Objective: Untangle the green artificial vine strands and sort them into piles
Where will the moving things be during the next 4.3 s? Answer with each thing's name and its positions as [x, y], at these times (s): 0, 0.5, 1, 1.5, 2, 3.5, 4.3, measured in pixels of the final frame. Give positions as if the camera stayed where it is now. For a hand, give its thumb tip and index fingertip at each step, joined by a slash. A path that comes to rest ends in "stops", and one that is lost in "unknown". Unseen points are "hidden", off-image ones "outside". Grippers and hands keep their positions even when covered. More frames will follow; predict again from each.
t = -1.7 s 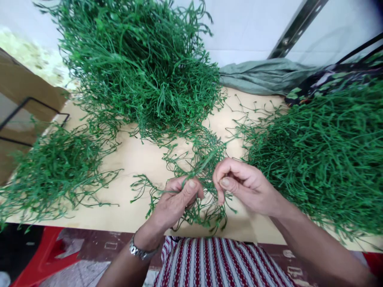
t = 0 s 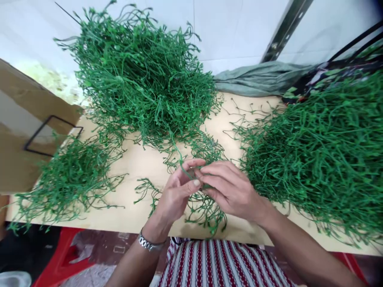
green artificial vine strand: [187, 171] [200, 178] [206, 183] [210, 186] [210, 198] [211, 197] [218, 223]
left hand: [202, 178]/[203, 163] [191, 185]/[195, 169] [201, 182]/[206, 186] [206, 187]/[204, 196] [205, 194]/[203, 206] [210, 193]/[213, 194] [214, 214]/[203, 226]
right hand: [205, 190]/[199, 183] [213, 182]/[209, 180] [210, 187]/[206, 182] [214, 189]/[214, 193] [215, 196]/[221, 203] [207, 196]/[204, 183] [216, 214]/[226, 223]

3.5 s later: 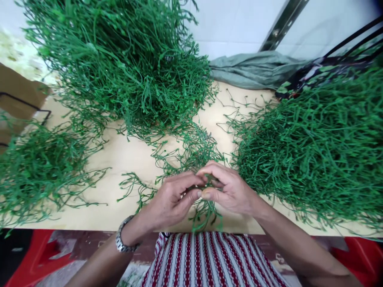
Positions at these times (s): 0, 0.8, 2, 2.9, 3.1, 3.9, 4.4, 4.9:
green artificial vine strand: [203, 195] [211, 223] [206, 150] [85, 152] [73, 158] [239, 190] [237, 200] [224, 212]
left hand: [203, 191]/[206, 192] [206, 213]/[195, 227] [176, 135]/[176, 142] [84, 110]/[80, 128] [76, 114]/[76, 135] [234, 191]/[236, 196] [230, 198]/[243, 198] [223, 205]/[231, 214]
right hand: [200, 194]/[196, 180] [209, 213]/[219, 221] unknown

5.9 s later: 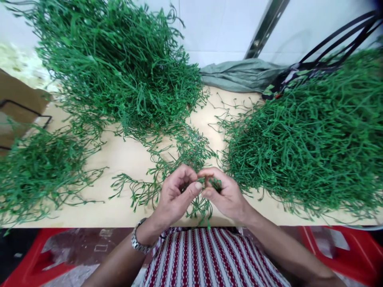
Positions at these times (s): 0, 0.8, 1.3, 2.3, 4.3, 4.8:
green artificial vine strand: [202, 190] [204, 188] [206, 185] [202, 192] [207, 195] [213, 190]
left hand: [201, 184]/[196, 186] [204, 181]/[202, 188] [199, 187]/[203, 180] [195, 189]/[198, 196] [204, 179]/[201, 177] [214, 174]/[214, 175]
right hand: [202, 187]/[198, 179] [206, 182]/[204, 180] [214, 177]/[212, 178] [210, 184]/[202, 183] [283, 128]/[291, 114] [268, 152]/[262, 145]

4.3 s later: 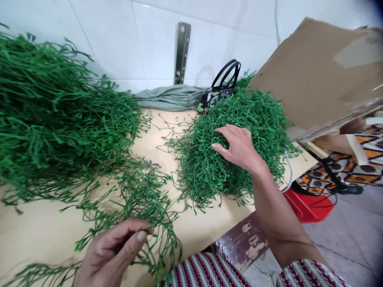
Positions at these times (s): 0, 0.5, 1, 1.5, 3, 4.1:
green artificial vine strand: [157, 251] [160, 244] [161, 237] [164, 246] [173, 268] [165, 238]
left hand: [149, 231]/[149, 227] [157, 222]/[160, 220] [158, 233]/[156, 232] [163, 240]/[161, 248] [172, 268]/[163, 279] [168, 231]/[163, 236]
right hand: [214, 144]/[215, 132] [200, 179]/[192, 174] [165, 232]/[156, 222] [168, 241]/[163, 239] [175, 266]/[185, 271] [170, 233]/[172, 236]

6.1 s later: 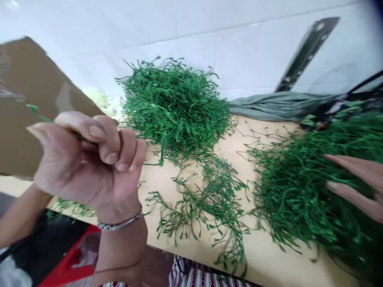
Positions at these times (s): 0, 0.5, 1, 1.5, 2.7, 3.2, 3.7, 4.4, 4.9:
green artificial vine strand: [172, 215] [172, 215] [172, 215] [168, 222] [131, 201] [176, 247] [134, 258] [180, 215] [207, 215]

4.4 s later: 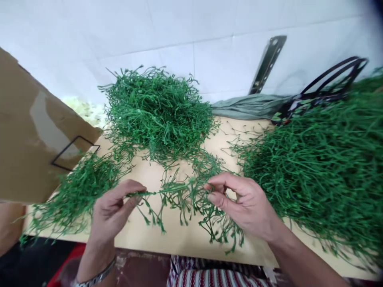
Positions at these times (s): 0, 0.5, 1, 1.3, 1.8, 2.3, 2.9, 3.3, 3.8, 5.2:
green artificial vine strand: [168, 198] [188, 200] [190, 213] [191, 210] [194, 205] [204, 202] [208, 205] stops
left hand: [142, 196]/[146, 192] [188, 193]/[198, 190] [198, 197]/[199, 198] [199, 199]/[201, 201] [198, 194]/[199, 199] [201, 194]/[204, 200] [205, 196]/[209, 201] [202, 199]/[205, 202] [200, 201]/[204, 205] [208, 205]/[212, 199]
right hand: [209, 197]/[206, 193] [207, 200]/[201, 198] [204, 213]/[198, 212] [207, 217]/[194, 211] [208, 200]/[205, 188] [213, 195]/[206, 195] [213, 197]/[215, 199] [213, 200]/[210, 192] [215, 202]/[209, 201] [215, 200]/[208, 196]

